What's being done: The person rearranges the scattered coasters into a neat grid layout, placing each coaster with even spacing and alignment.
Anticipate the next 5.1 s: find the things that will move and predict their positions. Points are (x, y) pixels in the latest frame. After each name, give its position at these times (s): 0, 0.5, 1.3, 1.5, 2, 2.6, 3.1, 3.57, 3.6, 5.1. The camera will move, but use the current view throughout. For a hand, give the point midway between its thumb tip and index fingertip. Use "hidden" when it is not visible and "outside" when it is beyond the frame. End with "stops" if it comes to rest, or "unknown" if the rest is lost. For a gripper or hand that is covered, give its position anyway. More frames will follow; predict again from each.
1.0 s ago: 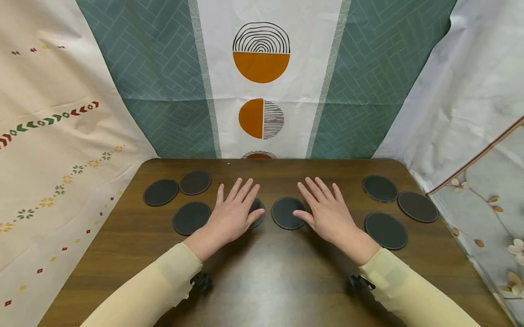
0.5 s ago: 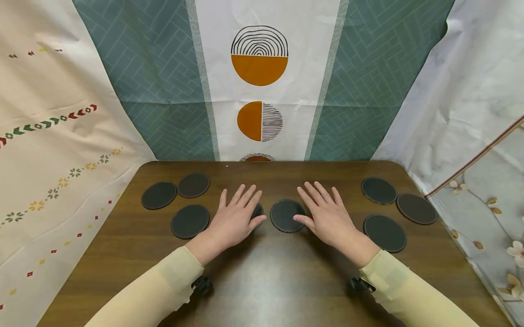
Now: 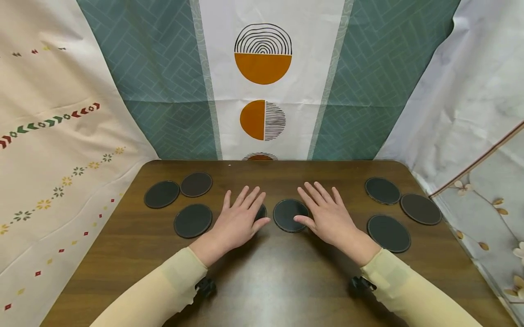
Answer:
round black coaster: (291, 215) (291, 215) (291, 215) (291, 215) (291, 215) (291, 215) (292, 216) (292, 214) (292, 214) (292, 196)

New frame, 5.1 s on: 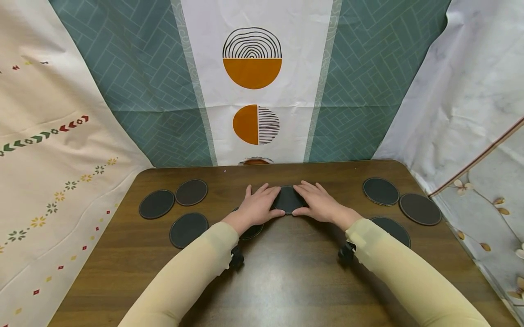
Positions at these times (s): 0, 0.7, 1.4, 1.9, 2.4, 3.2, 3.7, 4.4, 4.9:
right hand: (291, 200) (290, 195) (289, 194) (291, 195) (297, 200) (304, 211) (304, 218) unknown

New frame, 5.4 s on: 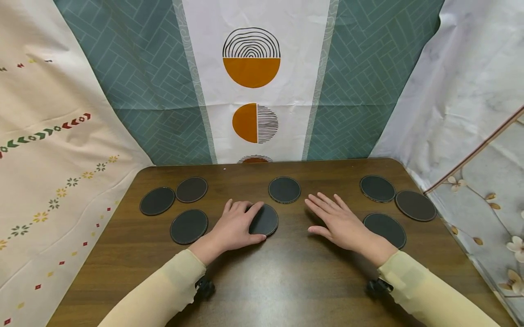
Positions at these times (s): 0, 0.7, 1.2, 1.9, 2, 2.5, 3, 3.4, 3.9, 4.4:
round black coaster: (260, 220) (283, 221) (290, 223) (290, 221) stops
left hand: (262, 220) (285, 222) (292, 224) (290, 223) (290, 223) (289, 222) (272, 218) (256, 216) (237, 216) (221, 217)
right hand: (305, 216) (311, 216) (313, 216) (313, 216) (313, 216) (309, 213) (294, 208) (285, 206) unknown

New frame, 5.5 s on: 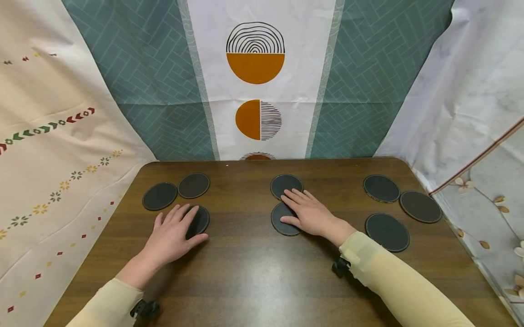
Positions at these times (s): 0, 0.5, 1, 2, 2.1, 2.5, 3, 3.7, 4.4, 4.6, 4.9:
round black coaster: (191, 223) (191, 223) (191, 223) (191, 223) (191, 223) (191, 222) (199, 221) (211, 219) (231, 215) (236, 214) (242, 214)

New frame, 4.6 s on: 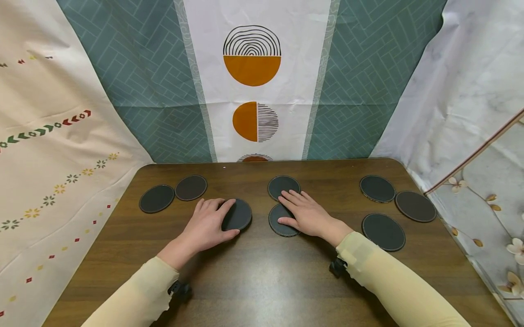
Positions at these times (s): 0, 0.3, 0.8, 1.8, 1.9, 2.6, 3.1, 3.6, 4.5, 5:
round black coaster: (234, 215) (240, 215) (247, 217) stops
left hand: (234, 216) (239, 216) (246, 218) (252, 219) (252, 219) (253, 220) (248, 215) (238, 209) (217, 200) (205, 194)

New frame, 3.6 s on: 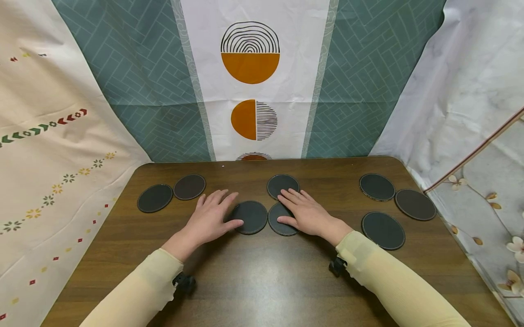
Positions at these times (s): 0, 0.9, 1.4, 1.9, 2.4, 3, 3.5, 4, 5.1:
left hand: (237, 209) (215, 199) (203, 193) (195, 191) (190, 188) stops

